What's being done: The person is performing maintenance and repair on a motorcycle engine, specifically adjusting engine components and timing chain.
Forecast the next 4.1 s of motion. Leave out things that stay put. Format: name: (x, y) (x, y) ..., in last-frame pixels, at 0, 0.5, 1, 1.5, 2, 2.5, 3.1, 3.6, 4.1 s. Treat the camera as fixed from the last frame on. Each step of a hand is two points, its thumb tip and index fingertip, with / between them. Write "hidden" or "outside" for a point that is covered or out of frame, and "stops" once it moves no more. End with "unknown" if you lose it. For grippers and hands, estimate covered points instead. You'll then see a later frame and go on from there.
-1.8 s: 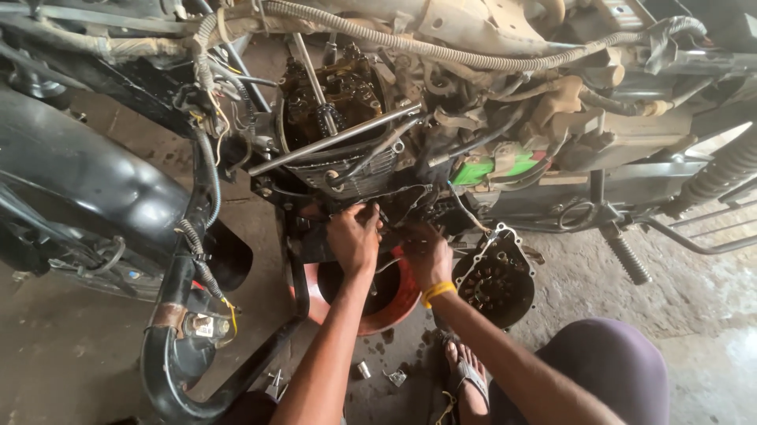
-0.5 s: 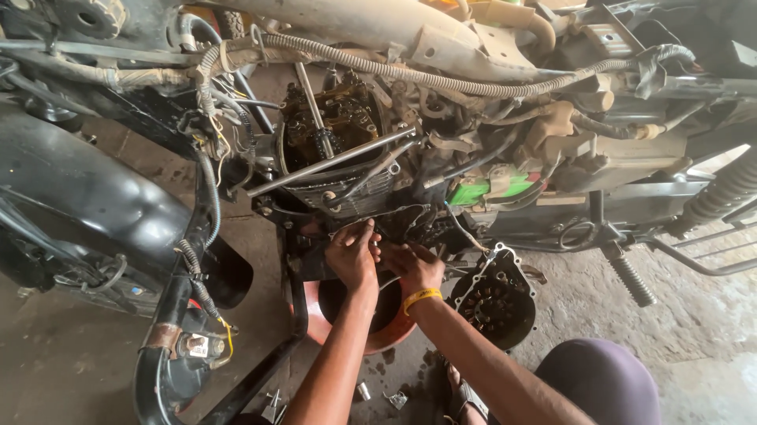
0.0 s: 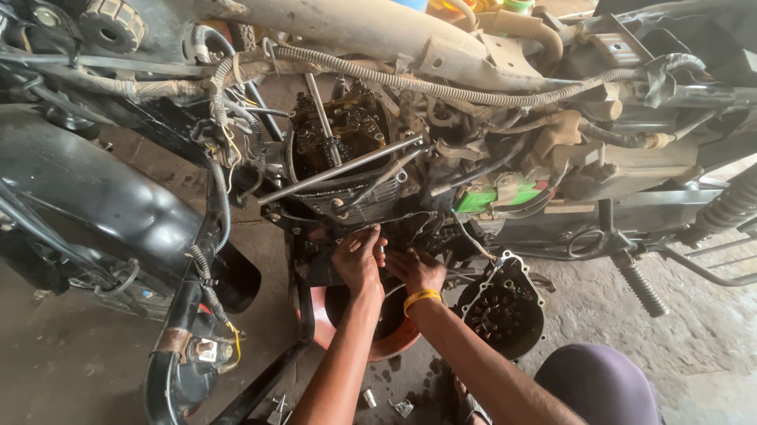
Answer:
right hand: (416, 254)/(406, 249) (408, 253)/(404, 249) (413, 271)/(409, 249) (400, 250)/(401, 251) (400, 256)/(401, 254) (400, 252)/(402, 248) (396, 231)/(399, 225) (395, 229)/(395, 229) (394, 226)/(390, 227)

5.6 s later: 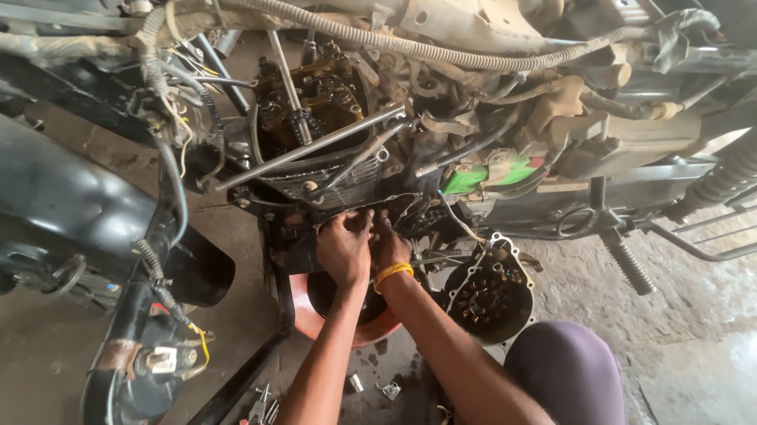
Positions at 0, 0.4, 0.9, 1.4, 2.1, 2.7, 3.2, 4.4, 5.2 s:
left hand: (369, 211)/(358, 216) (371, 214)/(364, 219) (373, 218)/(365, 222) (380, 235)/(370, 240) (374, 341)/(358, 299) (368, 331)/(352, 296) (368, 250)/(361, 235) (365, 247)/(361, 244) (367, 241)/(363, 234)
right hand: (385, 213)/(376, 229) (383, 215)/(377, 228) (384, 226)/(377, 231) (382, 232)/(378, 224) (386, 234)/(381, 235) (382, 238)/(380, 245) (381, 237)/(370, 240) (366, 237)/(370, 234) (371, 239)/(370, 235)

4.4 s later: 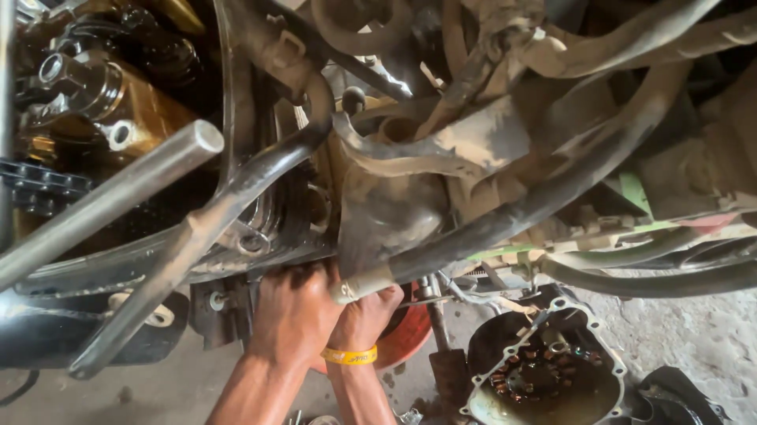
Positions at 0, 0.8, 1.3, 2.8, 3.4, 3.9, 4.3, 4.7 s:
left hand: (334, 276)/(328, 271) (332, 273)/(326, 262) (322, 268)/(323, 235) outside outside outside outside outside
right hand: (335, 258)/(342, 252) (347, 256)/(345, 249) (363, 244)/(357, 229) (501, 292)/(487, 263) (496, 288)/(487, 263) unknown

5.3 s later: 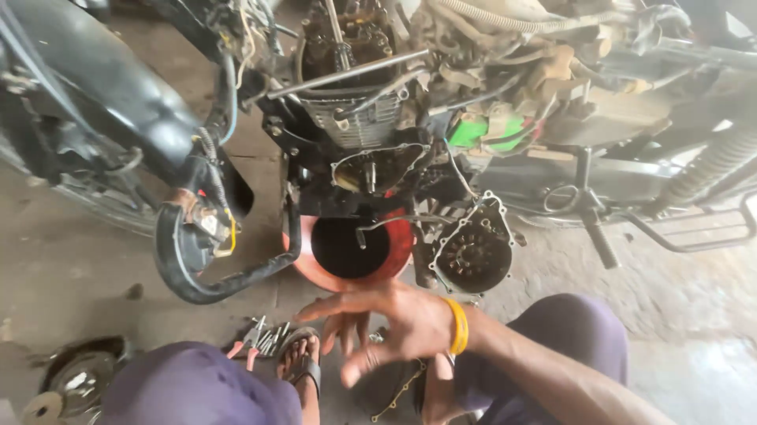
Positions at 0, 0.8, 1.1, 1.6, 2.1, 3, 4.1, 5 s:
small brownish cam sprocket: (1, 424) (50, 410) stops
small metal bolt: (180, 329) (366, 229) (360, 212) (354, 211) (354, 213) (357, 207) hidden hidden
left hand: (149, 403)/(142, 379) (368, 226)/(366, 220) (359, 206)/(358, 201) (355, 203)/(353, 199) (355, 205)/(352, 201) (358, 199)/(355, 197) (370, 200)/(358, 185) (374, 201)/(356, 180)
right hand: (348, 361)/(305, 314) (395, 219)/(391, 221) (390, 201)/(382, 195) (389, 198)/(386, 197) (391, 196)/(385, 195) (396, 190)/(392, 191) (388, 203)/(389, 176) (387, 207)/(380, 189)

